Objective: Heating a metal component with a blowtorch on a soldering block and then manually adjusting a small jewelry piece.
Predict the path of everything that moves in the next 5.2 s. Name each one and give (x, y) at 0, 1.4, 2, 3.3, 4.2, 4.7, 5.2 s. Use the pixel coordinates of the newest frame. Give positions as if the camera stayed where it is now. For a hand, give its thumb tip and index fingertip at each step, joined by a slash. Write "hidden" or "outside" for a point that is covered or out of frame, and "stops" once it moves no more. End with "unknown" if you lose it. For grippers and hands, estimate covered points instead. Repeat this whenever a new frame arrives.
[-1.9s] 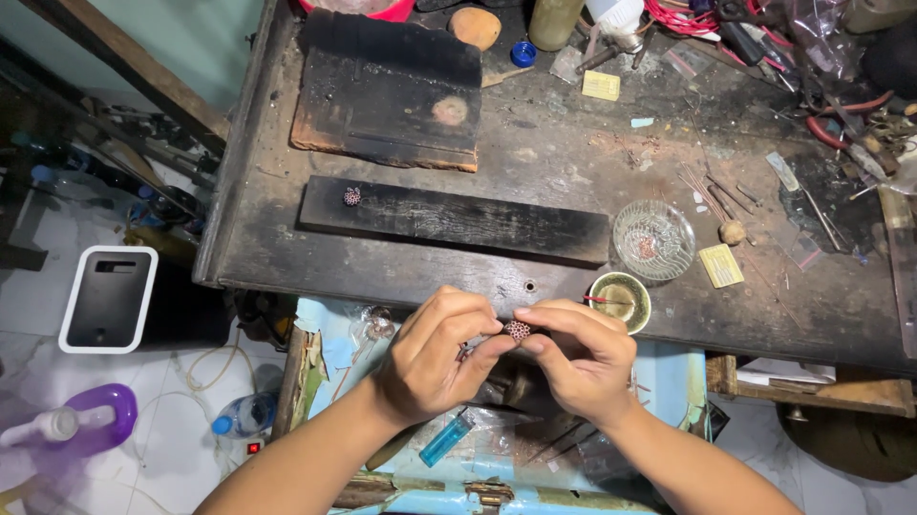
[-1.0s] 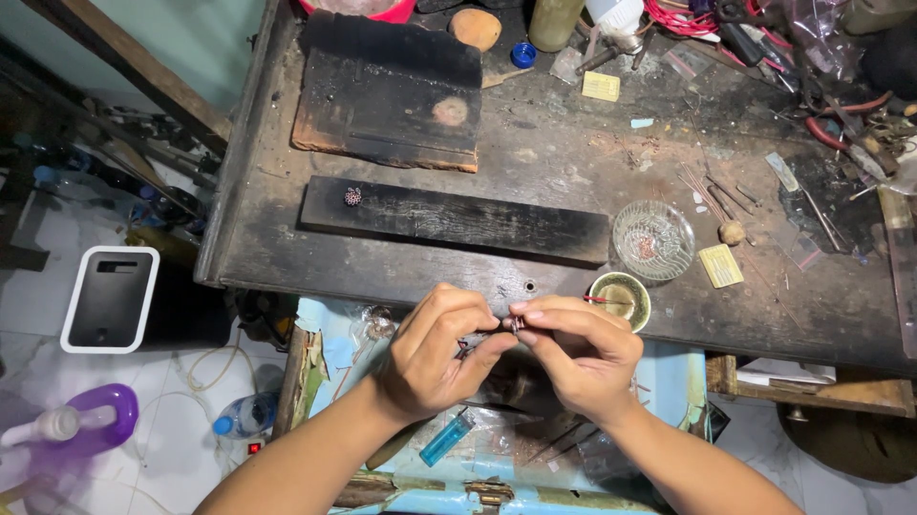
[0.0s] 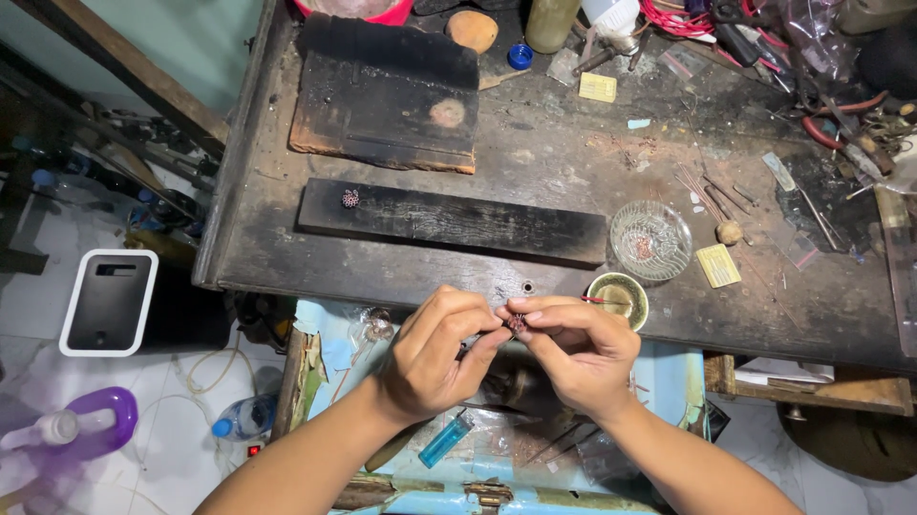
small beaded copper jewelry piece: (516, 323) (513, 328) (512, 329) (515, 329) (511, 325) (510, 320) (493, 295)
left hand: (506, 323)/(499, 320) (500, 325)/(504, 324) (500, 323)/(501, 322) (500, 323)/(504, 325) (498, 319)/(502, 321) (502, 321)/(506, 314) (490, 313)/(472, 307)
right hand: (516, 328)/(527, 323) (511, 338)/(525, 335) (509, 334)/(524, 331) (512, 329)/(525, 331) (509, 326)/(519, 322) (507, 321)/(518, 312) (679, 229)/(685, 221)

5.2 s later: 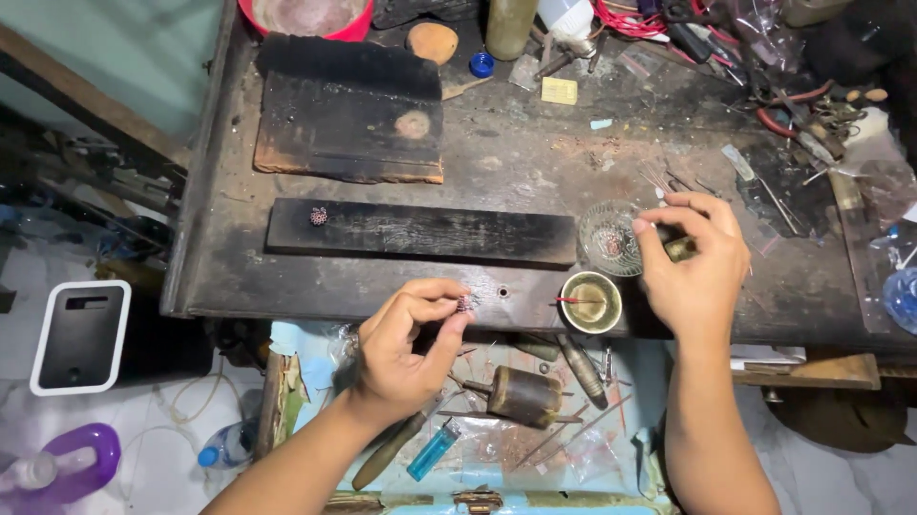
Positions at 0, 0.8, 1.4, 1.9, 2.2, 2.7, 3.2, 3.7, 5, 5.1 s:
small beaded copper jewelry piece: (466, 303) (466, 298) (467, 303) (484, 332) (490, 336) (494, 342) (495, 341) (495, 339) (474, 316) (474, 318)
left hand: (464, 321)/(445, 316) (469, 304)/(454, 286) (469, 307)/(463, 296) (471, 340)/(475, 322) (475, 342)/(479, 327) (480, 354)/(482, 336) (480, 351)/(484, 334) (480, 350)/(485, 332) (474, 332)/(470, 308) (474, 332)/(473, 309)
right hand: (643, 228)/(648, 220) (609, 240)/(613, 233) (537, 289)/(547, 291) (513, 338)/(516, 322) (510, 345)/(513, 337) (510, 343)/(514, 339) (510, 345)/(511, 342) (507, 345)/(510, 341) (506, 338)/(506, 325) (506, 336)/(503, 323)

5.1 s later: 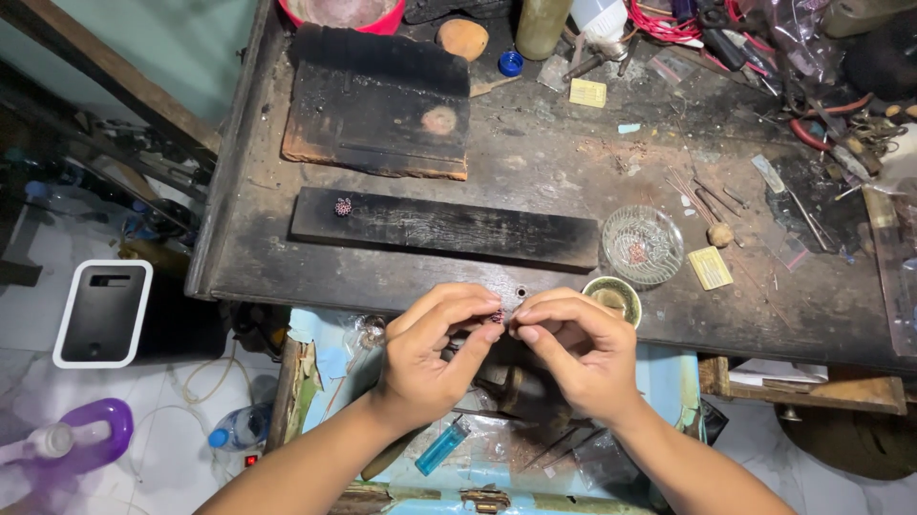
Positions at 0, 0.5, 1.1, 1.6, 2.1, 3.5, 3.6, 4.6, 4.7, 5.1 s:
right hand: (525, 337)/(523, 323) (524, 335)/(521, 325) (522, 341)/(545, 318) (522, 341)/(547, 319) (523, 339)/(547, 317) (518, 342)/(554, 329) (517, 343)/(551, 329) (521, 335)/(557, 322) (511, 323)/(553, 327) (510, 324)/(552, 325)

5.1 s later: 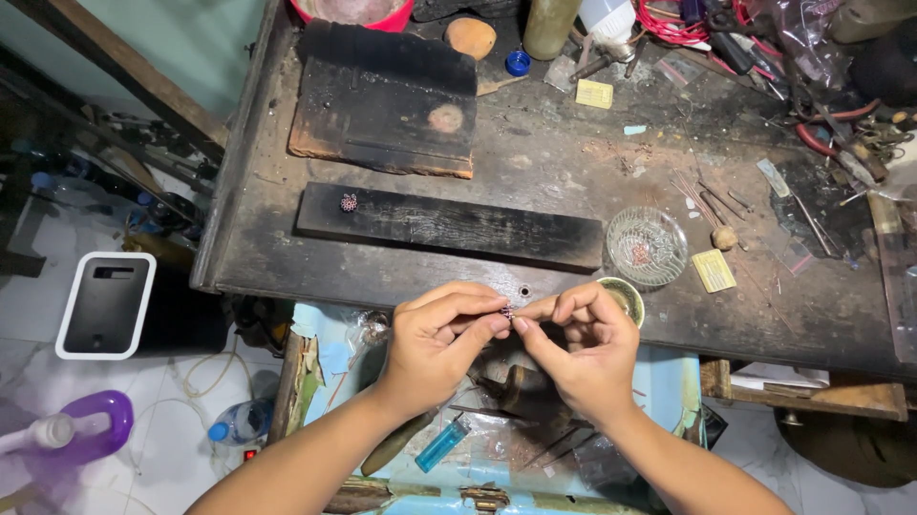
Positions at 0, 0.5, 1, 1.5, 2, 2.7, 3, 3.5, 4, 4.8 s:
small beaded copper jewelry piece: (506, 312) (507, 311) (506, 313) (506, 312) (505, 312) (492, 295) (481, 289) stops
left hand: (503, 314)/(506, 300) (504, 317)/(507, 303) (507, 323)/(507, 311) (505, 320)/(505, 318) (503, 320)/(500, 320) (491, 307)/(488, 295) (476, 297)/(474, 284) stops
right hand: (515, 322)/(557, 324) (515, 321)/(555, 326) (514, 323)/(556, 330) (514, 324)/(554, 333) (513, 328)/(556, 338) (577, 275)/(593, 280) (522, 315)/(518, 295) (505, 331)/(499, 311) (500, 327)/(495, 312) (518, 308)/(515, 310)

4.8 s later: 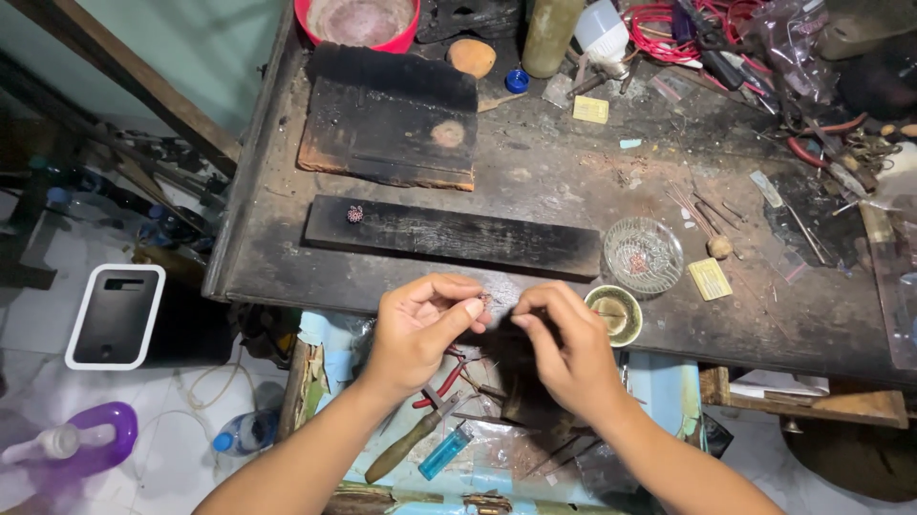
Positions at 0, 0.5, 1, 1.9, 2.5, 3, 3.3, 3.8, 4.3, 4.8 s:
small beaded copper jewelry piece: (483, 296) (504, 314) (509, 319) (509, 316) (509, 315) (509, 314) (509, 312) (503, 312) stops
left hand: (480, 306)/(480, 293) (485, 320)/(492, 313) (494, 327)/(499, 318) (494, 325)/(500, 315) (496, 325)/(499, 316) (495, 322)/(500, 316) (493, 321)/(499, 312) (486, 319)/(492, 309) stops
right hand: (518, 313)/(515, 315) (524, 333)/(534, 319) (524, 334)/(538, 323) (519, 329)/(534, 321) (519, 330)/(536, 327) (518, 328)/(536, 324) (519, 325)/(530, 310) (511, 330)/(521, 311) (509, 335)/(513, 317) (506, 334)/(508, 319)

